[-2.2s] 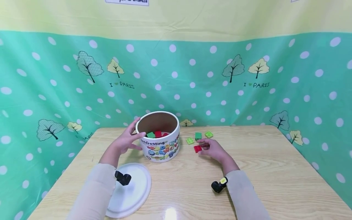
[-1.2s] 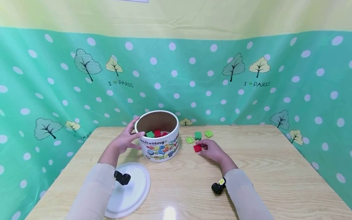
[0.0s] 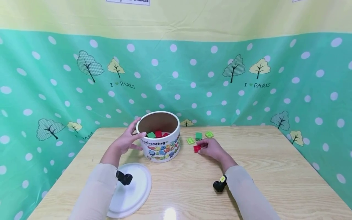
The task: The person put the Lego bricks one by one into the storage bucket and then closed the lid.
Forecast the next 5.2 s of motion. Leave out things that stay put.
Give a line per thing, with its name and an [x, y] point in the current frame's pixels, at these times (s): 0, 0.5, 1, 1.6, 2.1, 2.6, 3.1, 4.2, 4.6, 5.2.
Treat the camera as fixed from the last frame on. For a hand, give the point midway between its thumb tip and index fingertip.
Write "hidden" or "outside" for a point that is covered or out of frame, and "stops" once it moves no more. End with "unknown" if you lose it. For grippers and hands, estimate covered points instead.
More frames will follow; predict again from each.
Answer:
red Lego brick: [197, 149] [197, 148] [199, 142] [198, 134] [196, 130] [192, 124] [183, 120] [162, 119] [150, 134] [150, 134]
right hand: [196, 149] [196, 149] [197, 142] [196, 135] [194, 131] [189, 125] [181, 120] [160, 119] [165, 116] [193, 120]

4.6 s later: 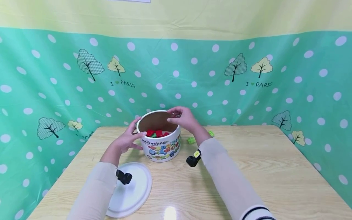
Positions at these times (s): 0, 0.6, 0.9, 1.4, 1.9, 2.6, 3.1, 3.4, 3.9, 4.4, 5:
lime green Lego brick: [211, 133] [211, 133] [211, 133] [210, 133] [210, 133] [210, 134] [210, 135] [208, 133] [203, 130] [196, 127] [186, 122]
right hand: [165, 116] [194, 119] [206, 127] [210, 134] [209, 134] [210, 136] [209, 136] [207, 135] [201, 131] [194, 128] [185, 123]

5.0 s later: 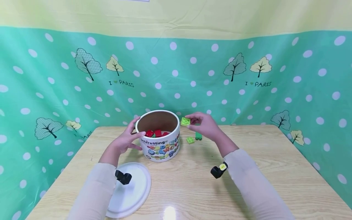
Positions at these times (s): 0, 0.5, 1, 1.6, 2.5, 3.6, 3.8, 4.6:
lime green Lego brick: [185, 122] [177, 118] [166, 119] [159, 131] stops
right hand: [184, 122] [175, 118] [165, 119] [163, 119] [190, 132] [198, 136] stops

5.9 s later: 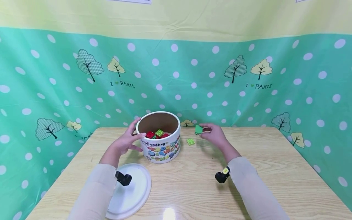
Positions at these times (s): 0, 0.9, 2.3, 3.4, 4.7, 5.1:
dark green Lego brick: [199, 130] [189, 119] [165, 120] [155, 130] stops
right hand: [198, 131] [188, 120] [163, 119] [185, 128] [189, 143] [190, 141]

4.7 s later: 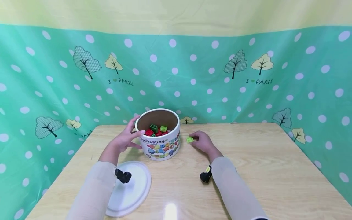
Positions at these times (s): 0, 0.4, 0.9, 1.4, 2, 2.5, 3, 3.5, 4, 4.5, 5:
lime green Lego brick: [190, 139] [191, 138] [194, 129] [191, 124] [183, 119] [176, 118] [170, 118] [164, 119] hidden hidden hidden
left hand: [139, 123] [138, 124] [139, 124] [139, 124] [139, 124] [139, 124] [138, 125] [138, 124] [139, 124] [137, 125] [134, 131]
right hand: [188, 140] [190, 139] [193, 131] [190, 125] [181, 120] [174, 117] [168, 118] [162, 119] [164, 118] [170, 119] [177, 129]

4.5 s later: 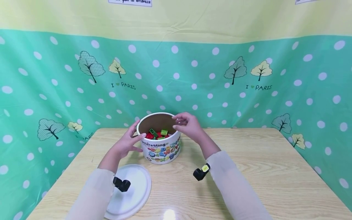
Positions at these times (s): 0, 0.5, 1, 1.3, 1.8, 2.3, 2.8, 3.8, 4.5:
round white plastic lid: [127, 192] [127, 192] [127, 192] [127, 192] [127, 192] [127, 192] [126, 191] [125, 186] [119, 174]
left hand: [139, 127] [135, 133] [128, 145] [122, 153] [112, 162] [104, 172] [101, 180] [98, 185] [93, 170]
right hand: [171, 122] [178, 132] [177, 144] [173, 152] [161, 167] [151, 176] [146, 184] [145, 179] [145, 170]

